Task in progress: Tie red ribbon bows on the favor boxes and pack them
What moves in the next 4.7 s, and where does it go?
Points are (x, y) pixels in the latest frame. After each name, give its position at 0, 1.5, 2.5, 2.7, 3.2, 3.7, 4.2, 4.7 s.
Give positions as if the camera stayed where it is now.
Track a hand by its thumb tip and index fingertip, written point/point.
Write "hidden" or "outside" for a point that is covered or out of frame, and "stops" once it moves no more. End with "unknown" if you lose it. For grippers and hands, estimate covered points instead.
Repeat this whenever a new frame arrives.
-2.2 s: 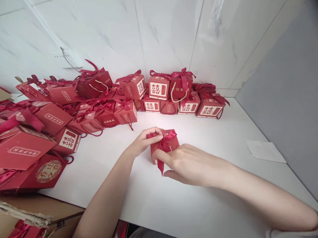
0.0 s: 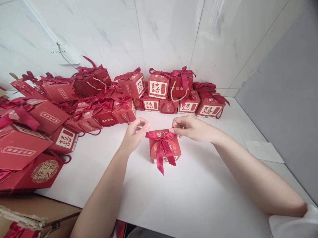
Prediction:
red favor box with ribbon bow: (164, 146) (170, 134) (170, 117) stops
right hand: (169, 131)/(176, 134) (177, 121)/(173, 122) unknown

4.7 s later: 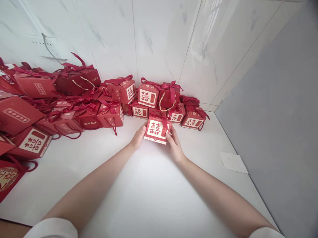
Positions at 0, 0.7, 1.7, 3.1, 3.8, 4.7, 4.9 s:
left hand: (145, 126)/(153, 119) (148, 128)/(153, 123) (147, 128)/(154, 124) (148, 128)/(153, 130) unknown
right hand: (167, 133)/(168, 123) (171, 134)/(172, 123) (167, 136)/(168, 123) (167, 136)/(171, 123) (173, 132)/(170, 122) (170, 136)/(174, 124) (174, 131)/(169, 128)

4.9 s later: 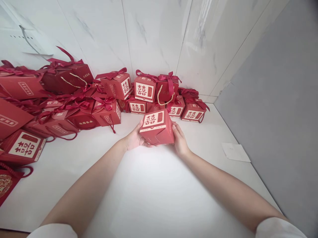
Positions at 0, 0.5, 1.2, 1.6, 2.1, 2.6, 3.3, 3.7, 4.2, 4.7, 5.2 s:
red favor box with ribbon bow: (157, 128) (156, 128) (155, 125) (156, 126) (157, 127) (157, 127) (163, 133) (161, 134) (161, 138) (164, 134) (156, 125)
left hand: (142, 119)/(158, 128) (141, 118)/(160, 134) (139, 118)/(158, 127) (141, 119)/(159, 127) (143, 119)/(161, 134) (142, 119)/(161, 133) (154, 144)/(156, 123) (152, 146)/(157, 124) (152, 133)/(152, 122) (156, 141)/(155, 118) (141, 121)/(151, 122)
right hand: (174, 125)/(169, 122) (173, 125)/(167, 130) (169, 129)/(167, 119) (167, 137)/(174, 114) (165, 134)/(170, 117) (164, 135)/(170, 118) (177, 124)/(168, 120) (177, 123)/(167, 123) (174, 128)/(174, 127) (179, 123)/(172, 125) (169, 128)/(160, 130)

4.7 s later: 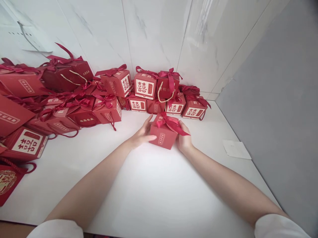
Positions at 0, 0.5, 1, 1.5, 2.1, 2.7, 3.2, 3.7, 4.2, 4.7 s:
red favor box with ribbon bow: (164, 132) (156, 123) (159, 123) (159, 126) (153, 120) (152, 121) (155, 127) (157, 161) (159, 155) (147, 154)
left hand: (156, 138)/(155, 116) (141, 119)/(151, 119) (146, 122)/(159, 124) (146, 122)/(150, 119) (143, 120)/(153, 119) (138, 115)/(151, 116) (139, 117)/(151, 120) (145, 111)/(147, 111) (162, 183)/(165, 141) (153, 168)/(147, 132)
right hand: (180, 120)/(172, 122) (169, 125)/(160, 127) (175, 120)/(164, 133) (171, 124)/(163, 120) (175, 122)/(167, 117) (165, 129)/(161, 124) (177, 121)/(164, 122) (176, 122)/(166, 126) (171, 126)/(166, 128) (168, 129)/(165, 130)

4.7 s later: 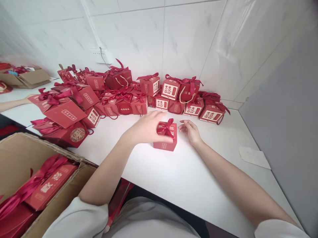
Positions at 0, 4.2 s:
left hand: (170, 137)/(169, 115) (97, 140)/(106, 135)
right hand: (185, 121)/(182, 123) (181, 130)/(180, 131)

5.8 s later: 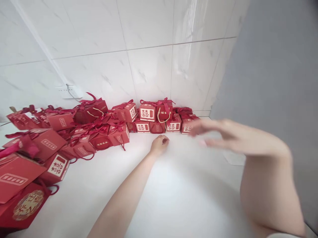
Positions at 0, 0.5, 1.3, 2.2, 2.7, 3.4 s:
red favor box with ribbon bow: (188, 126) (188, 126) (196, 136) (164, 172) (167, 168) (168, 171)
left hand: (167, 141)/(169, 141) (168, 141)/(170, 140) (170, 138)/(170, 139) (160, 149)/(161, 142) (168, 163)/(167, 163) (164, 155)/(165, 149)

